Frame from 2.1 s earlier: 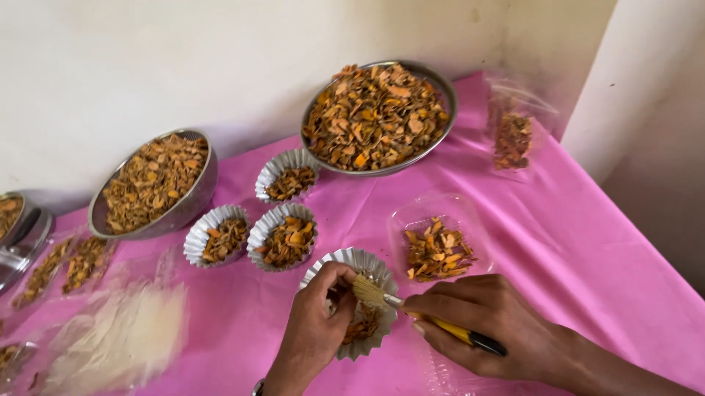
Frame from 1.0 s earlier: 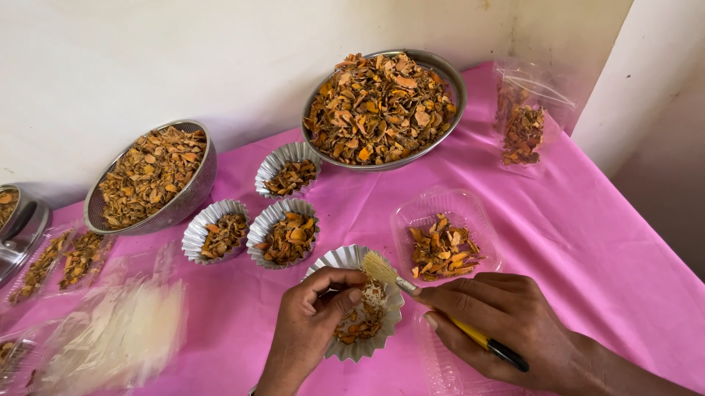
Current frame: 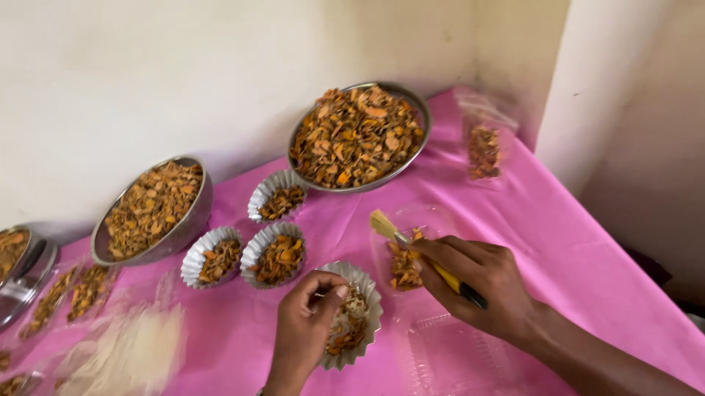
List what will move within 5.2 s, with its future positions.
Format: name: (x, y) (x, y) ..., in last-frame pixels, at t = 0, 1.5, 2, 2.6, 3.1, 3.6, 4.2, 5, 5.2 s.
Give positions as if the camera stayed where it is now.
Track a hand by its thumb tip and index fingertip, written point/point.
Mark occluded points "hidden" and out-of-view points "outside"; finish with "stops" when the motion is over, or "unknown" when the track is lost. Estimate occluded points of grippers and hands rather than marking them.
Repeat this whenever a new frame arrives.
small paintbrush with yellow and black handle: (428, 260) (434, 255) (424, 266) (403, 315) (402, 310) (450, 234) (453, 237) (433, 272) (408, 313)
dried turmeric slice: hidden hidden (350, 303) (340, 287) (341, 291) hidden hidden hidden hidden
left hand: (345, 292)/(347, 288) (366, 334)/(362, 324) (346, 308)/(351, 312) (337, 289)/(348, 289) (339, 295)/(343, 287) (394, 261)/(405, 258) (355, 324)/(351, 324) (341, 299)/(345, 295) (341, 297)/(350, 294)
right hand: (419, 264)/(410, 247) (426, 259)/(418, 241) (415, 274)/(405, 252) (395, 326)/(378, 306) (394, 320)/(381, 302) (441, 238)/(435, 219) (444, 238)/(438, 223) (420, 277)/(407, 259) (400, 327)/(383, 305)

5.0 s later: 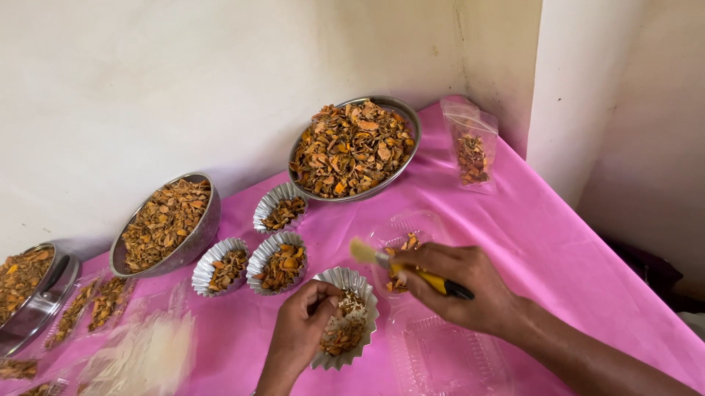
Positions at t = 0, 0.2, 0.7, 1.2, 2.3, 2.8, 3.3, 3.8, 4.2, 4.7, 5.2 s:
small paintbrush with yellow and black handle: (413, 272) (390, 310) (394, 305) (432, 236) (416, 262) (395, 299) (432, 234) (435, 239) (426, 246) (411, 270) (387, 310)
left hand: (337, 302)/(341, 299) (336, 300)/(345, 297) (332, 299)/(341, 300) (388, 273)/(401, 273) (341, 318)/(339, 320) (332, 303)/(332, 302) (391, 275)/(390, 266) (337, 326)/(344, 334) (337, 340)/(343, 340) (331, 314)/(332, 321) (329, 302)/(332, 309)
right hand: (401, 277)/(389, 260) (382, 323)/(367, 303) (387, 314)/(372, 299) (424, 240)/(417, 224) (405, 268)/(397, 251) (389, 304)/(376, 292) (423, 240)/(416, 221) (425, 242)/(420, 227) (414, 249)/(410, 236) (401, 274)/(391, 259) (380, 320)/(366, 305)

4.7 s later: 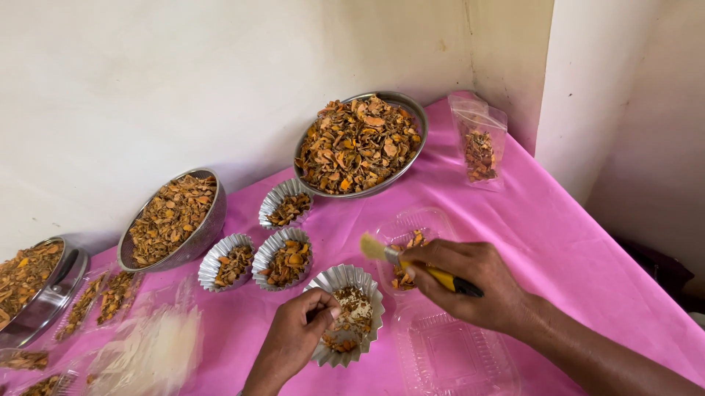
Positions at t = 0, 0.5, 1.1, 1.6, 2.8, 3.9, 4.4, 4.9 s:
small paintbrush with yellow and black handle: (421, 268) (396, 308) (435, 239) (439, 240) (410, 286) (430, 247) (417, 276) (401, 303)
left hand: (338, 311)/(339, 318) (336, 299)/(339, 306) (394, 273)/(398, 273) (359, 304)/(361, 308) (338, 308)/(340, 300) (364, 330)/(367, 326) (360, 302)/(358, 301) (346, 294)/(343, 299)
right hand: (411, 272)/(401, 257) (389, 318)/(375, 303) (426, 245)/(419, 226) (429, 244)/(423, 228) (402, 293)/(390, 281) (420, 251)/(415, 234) (407, 279)/(394, 267) (391, 311)/(377, 298)

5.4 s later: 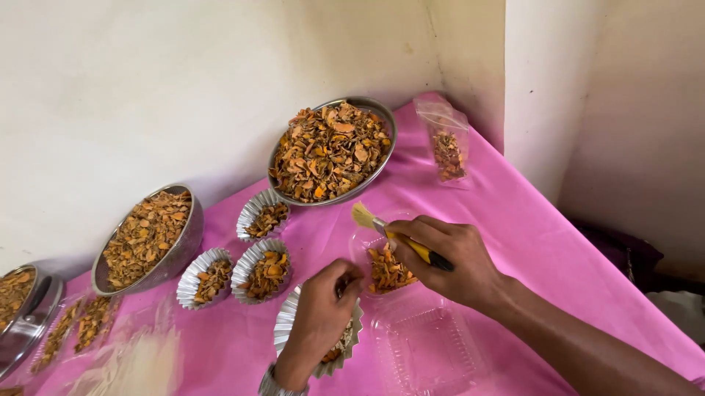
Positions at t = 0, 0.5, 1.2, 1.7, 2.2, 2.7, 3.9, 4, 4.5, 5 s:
small paintbrush with yellow and black handle: (403, 240) (407, 241) (401, 253) (388, 283) (381, 315) (410, 237) (397, 263) (394, 270) (379, 306) (370, 313)
dried turmeric slice: hidden hidden hidden (324, 327) (323, 320) (378, 255) hidden hidden hidden hidden
left hand: (366, 286)/(369, 282) (325, 314)/(325, 323) (332, 356)/(330, 355) (319, 319)/(324, 324) (320, 316)/(325, 320) (383, 272)/(385, 275) (330, 347)/(324, 348) (328, 327)/(317, 336) (330, 316)/(320, 320) (322, 314)/(321, 306)
right hand: (394, 243)/(387, 229) (397, 244)/(392, 230) (392, 256)/(385, 242) (380, 288)/(369, 278) (368, 322)/(357, 313) (401, 242)/(395, 226) (387, 268)/(378, 252) (383, 277)/(374, 257) (369, 314)/(359, 301) (369, 328)/(350, 304)

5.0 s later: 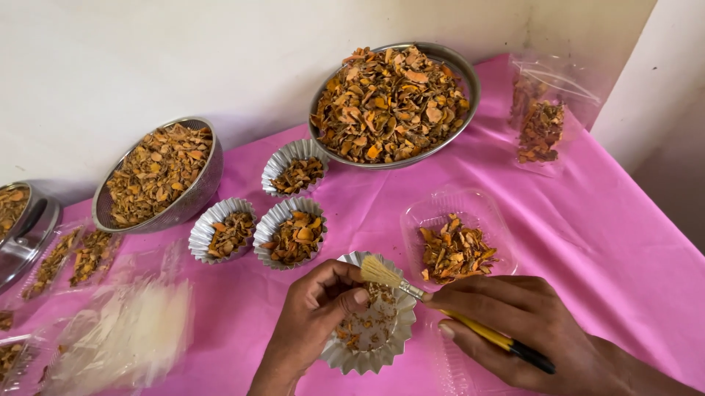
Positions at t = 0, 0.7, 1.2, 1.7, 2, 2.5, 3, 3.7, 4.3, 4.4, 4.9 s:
small paintbrush with yellow and black handle: (456, 316) (451, 330) (458, 322) (448, 329) (451, 329) (503, 236) (527, 217) (521, 222) (508, 228) stops
dried turmeric slice: (366, 288) (362, 282) (361, 284) (362, 286) (362, 289) (378, 279) hidden hidden hidden hidden hidden
left hand: (367, 296)/(364, 285) (361, 289)/(358, 274) (361, 289)/(358, 275) (361, 291)/(359, 276) (362, 292)/(360, 279) (379, 288)/(376, 273) (454, 265)/(466, 252) (442, 259)/(444, 257) (360, 328)/(358, 316) (355, 326)/(356, 327) (377, 324)/(381, 326)
right hand: (451, 334)/(429, 300) (439, 342)/(420, 318) (450, 341)/(434, 305) (439, 345)/(417, 317) (443, 346)/(420, 320) (495, 242)/(487, 219) (518, 222)/(517, 201) (513, 225)/(509, 208) (499, 232)/(497, 213) (499, 231)/(497, 213) (498, 237)/(495, 219)

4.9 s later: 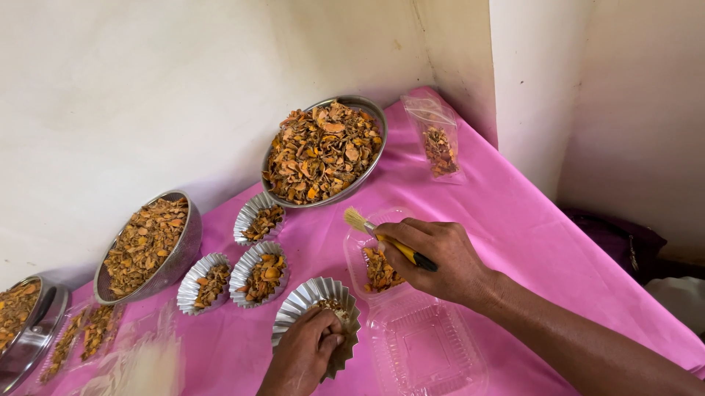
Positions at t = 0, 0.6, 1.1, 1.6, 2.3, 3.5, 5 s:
small paintbrush with yellow and black handle: (390, 241) (388, 243) (385, 248) (384, 248) (384, 251) (382, 255) (378, 267)
left hand: (334, 339)/(336, 340) (331, 343)/(329, 348) (305, 357)/(308, 345) (302, 359)/(306, 357) (307, 352)/(307, 345) (312, 347)/(309, 343) (307, 311)/(307, 310)
right hand: (383, 246)/(378, 233) (382, 249)/(375, 234) (378, 252)/(370, 239) (378, 253)/(371, 240) (377, 256)/(369, 242) (376, 260)/(367, 245) (370, 275)/(360, 258)

